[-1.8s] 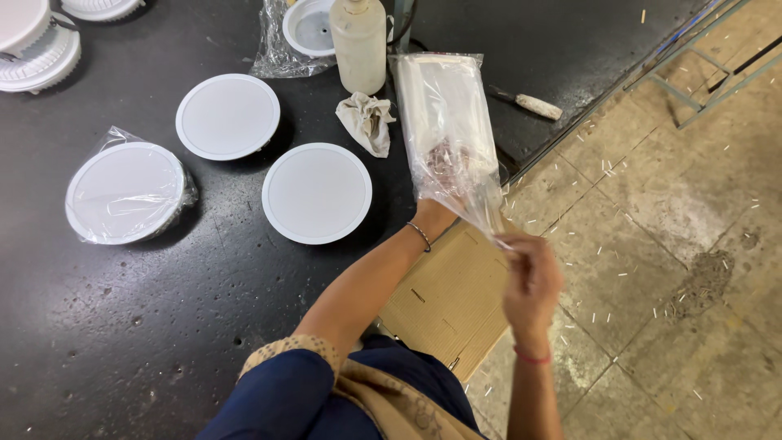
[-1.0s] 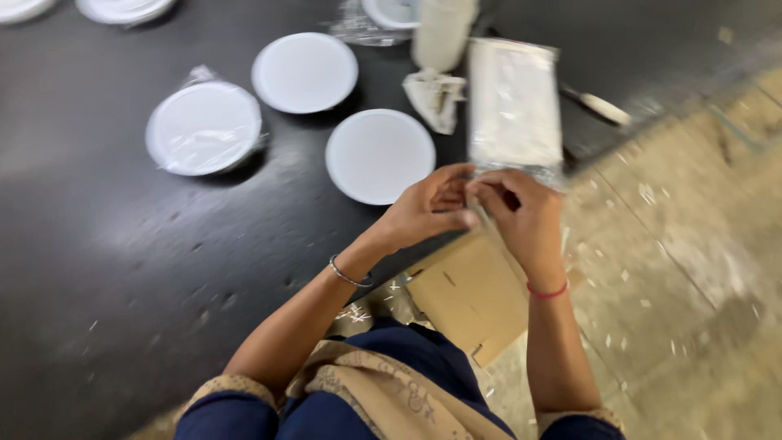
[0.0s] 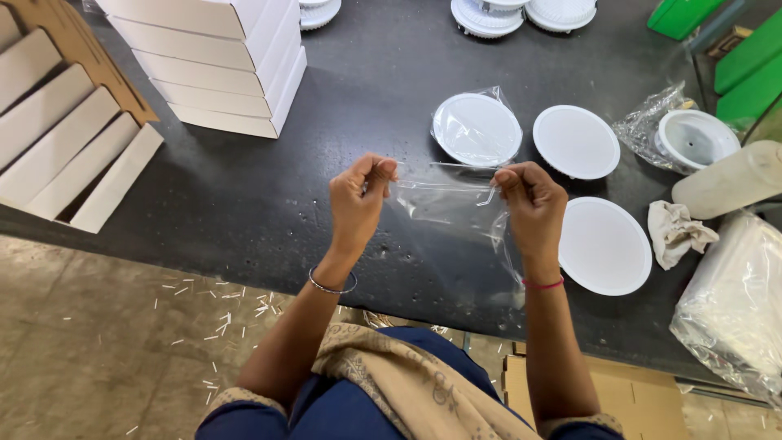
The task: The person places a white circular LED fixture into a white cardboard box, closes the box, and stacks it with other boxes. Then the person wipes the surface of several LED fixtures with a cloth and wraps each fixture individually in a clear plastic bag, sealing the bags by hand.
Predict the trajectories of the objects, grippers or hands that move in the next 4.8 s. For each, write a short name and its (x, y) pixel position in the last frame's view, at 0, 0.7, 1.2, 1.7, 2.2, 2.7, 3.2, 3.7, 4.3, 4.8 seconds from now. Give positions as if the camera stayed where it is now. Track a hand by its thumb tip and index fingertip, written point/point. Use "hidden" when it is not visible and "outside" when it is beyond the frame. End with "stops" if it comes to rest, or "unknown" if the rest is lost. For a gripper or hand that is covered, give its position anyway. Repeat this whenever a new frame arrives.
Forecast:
white round LED fixture: (604, 246) (604, 246) (604, 246) (604, 246) (604, 246) (604, 246) (621, 226) (501, 270) (449, 234) (415, 199)
clear plastic bag: (452, 226) (433, 210) (457, 143) (424, 195) (365, 202) (367, 193) (375, 184) (378, 187) (385, 186) (413, 195)
left hand: (395, 163)/(398, 170) (369, 120)/(380, 135) (427, 212)/(436, 218) (402, 224)/(377, 172) (314, 153)/(285, 127) (392, 204)/(408, 181) (422, 200)/(424, 189) (434, 200)/(435, 190) (458, 226)/(457, 202) (476, 235)/(478, 211)
right hand: (501, 170)/(495, 179) (503, 161)/(487, 169) (493, 154)/(496, 103) (456, 170)/(440, 152) (429, 194)/(427, 187) (450, 234)/(444, 228) (598, 244)/(612, 243) (569, 268)/(556, 263) (496, 260)/(485, 248) (468, 226)/(452, 220)

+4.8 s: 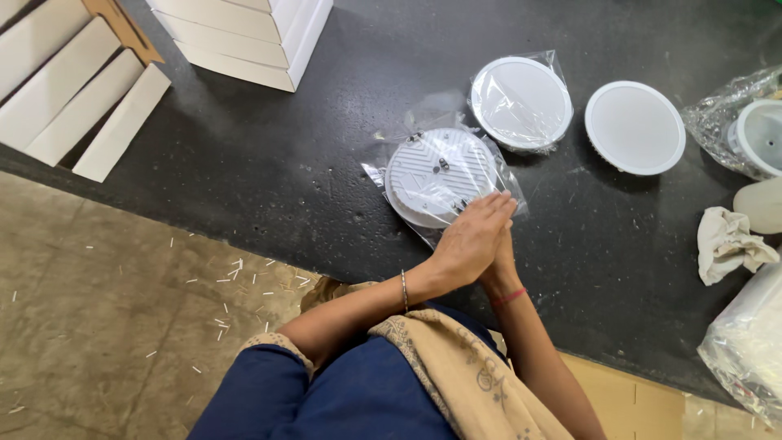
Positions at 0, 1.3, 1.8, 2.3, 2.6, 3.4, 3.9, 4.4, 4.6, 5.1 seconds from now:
white round LED fixture: (442, 177) (441, 245) (438, 254) (450, 258) (438, 251) (437, 259) (466, 217) (526, 94) stops
clear plastic bag: (440, 171) (445, 230) (442, 248) (454, 252) (442, 247) (441, 255) (463, 215) (525, 87) stops
left hand: (504, 226)/(510, 200) (424, 217)/(428, 197) (431, 206)/(443, 195) (464, 214)/(455, 198) (497, 278)/(460, 225) (428, 221)/(448, 221) (415, 175)/(416, 139) (381, 179)/(377, 137) (405, 194)/(407, 154) (549, 295)/(582, 275)
right hand: (495, 211)/(477, 201) (501, 215)/(491, 204) (463, 230)/(457, 221) (465, 209)/(456, 215) (464, 212)/(454, 222) (462, 211)/(449, 220) (486, 199)/(489, 182) (512, 127)/(515, 117) (500, 161)/(508, 143) (674, 369)/(689, 354)

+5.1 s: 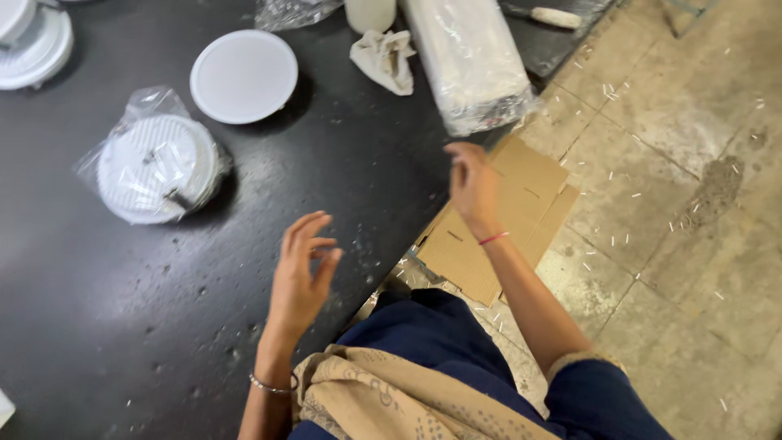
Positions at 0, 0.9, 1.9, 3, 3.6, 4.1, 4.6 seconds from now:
clear plastic bag: hidden (429, 215) (213, 325) (184, 312) (202, 324) (186, 337) (207, 302)
left hand: (337, 251)/(327, 217) (383, 229)/(364, 192) (106, 356)/(90, 350) (89, 327)/(42, 318) (33, 351)/(41, 351) outside/(16, 363) (138, 307)/(112, 284)
right hand: (458, 162)/(449, 146) (428, 252)/(415, 254) (209, 236)/(196, 229) (87, 222)/(90, 215) (128, 186)/(150, 201) (103, 188)/(138, 215) (180, 278)/(114, 273)

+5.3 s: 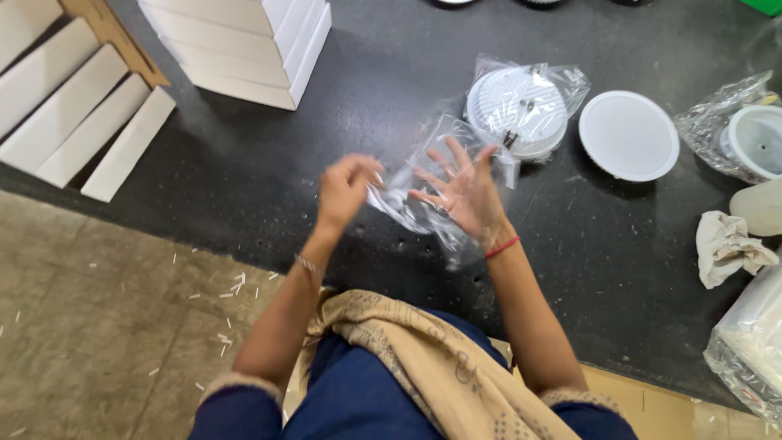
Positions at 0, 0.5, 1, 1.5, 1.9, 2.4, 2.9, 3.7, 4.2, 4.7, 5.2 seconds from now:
white round LED fixture: (628, 136) (628, 136) (628, 136) (639, 131) (557, 236) (459, 231) (414, 186) (393, 154) (389, 152) (422, 244) (421, 254)
clear plastic bag: (440, 189) (385, 167) (398, 168) (397, 166) (396, 168) (396, 169) (398, 161) (389, 164) (391, 152) (435, 236) (432, 256)
left hand: (369, 167)/(377, 162) (397, 169)/(354, 118) (418, 200)/(433, 178) (445, 196)/(447, 178) (453, 195)/(453, 175) (472, 230)/(474, 201) (452, 215)/(456, 187) (358, 209)/(351, 150) (387, 181)/(412, 166) (416, 222)/(421, 206) (434, 214)/(433, 204)
right hand: (496, 149)/(449, 141) (441, 201)/(459, 171) (506, 194)/(496, 192) (622, 158)/(632, 144) (620, 242)/(606, 238) (516, 226)/(500, 224) (463, 210)/(457, 195) (434, 182)/(429, 170) (438, 176)/(432, 163) (482, 217)/(470, 206) (448, 244)/(448, 236)

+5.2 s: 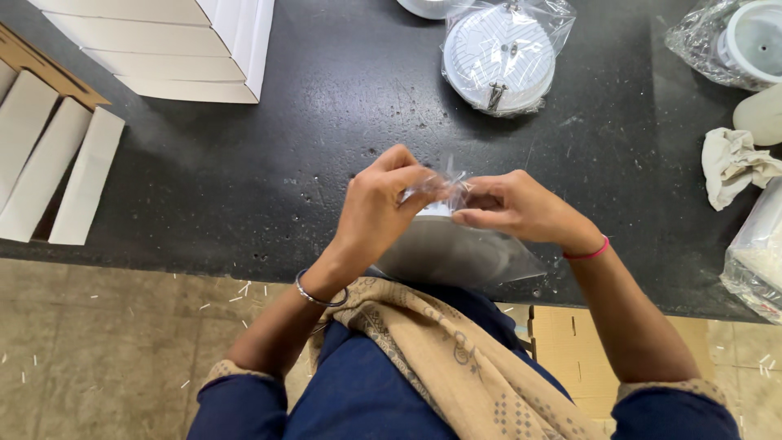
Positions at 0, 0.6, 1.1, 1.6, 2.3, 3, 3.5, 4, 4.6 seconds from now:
white round LED fixture: (500, 56) (500, 56) (500, 56) (500, 56) (500, 56) (500, 56) (500, 56) (545, 57) (613, 39)
white round LED fixture: (442, 247) (449, 244) (455, 250) (447, 250) (444, 250) (439, 250) (464, 229) (650, 176) (660, 141)
white round LED fixture in plastic wrap: (497, 67) (497, 67) (497, 67) (497, 67) (497, 67) (497, 67) (497, 67) (544, 68) (609, 48)
clear plastic bag: (505, 51) (505, 51) (505, 51) (505, 51) (505, 51) (505, 51) (505, 51) (545, 47) (615, 27)
clear plastic bag: (446, 237) (456, 234) (461, 241) (451, 243) (448, 244) (439, 244) (461, 226) (646, 172) (661, 141)
left hand: (441, 195)/(438, 183) (511, 277)/(472, 202) (470, 213)/(450, 204) (460, 208)/(467, 199) (450, 213)/(453, 209) (451, 213)/(445, 204) (442, 87)/(436, 78) (518, 60)/(501, 41) (583, 41)/(552, 23)
right hand: (459, 220)/(457, 211) (468, 197)/(454, 183) (470, 191)/(458, 190) (469, 193)/(459, 189) (465, 201)/(459, 195) (462, 204)/(455, 197) (501, 200)/(510, 195) (657, 225)/(651, 224) (720, 317)/(719, 304)

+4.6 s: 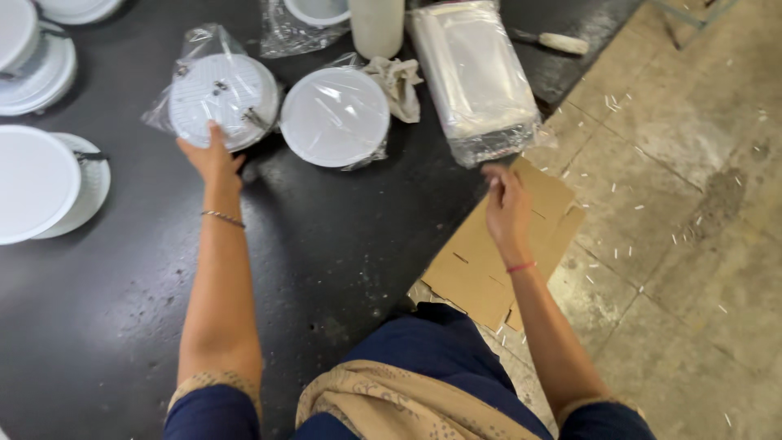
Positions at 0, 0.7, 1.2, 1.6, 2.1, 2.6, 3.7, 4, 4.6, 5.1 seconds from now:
clear plastic bag: hidden hidden hidden hidden hidden (488, 122) (604, 168) (532, 211) (316, 255) (160, 374)
left hand: (212, 115)/(184, 120) (303, 176)/(283, 168) (511, 232)/(513, 220) (499, 236)/(500, 225) (500, 226)/(501, 216) (462, 164)/(465, 135) (468, 158)/(478, 122) (442, 175)/(435, 140) (198, 294)/(189, 280) outside
right hand: (489, 180)/(482, 171) (496, 123)/(485, 108) (501, 130)/(491, 109) (488, 102)/(501, 79) (490, 102)/(492, 90) (471, 139)/(478, 117) (719, 145)/(703, 160) (593, 142)/(587, 149) (338, 162)/(350, 179) (248, 294)/(230, 284)

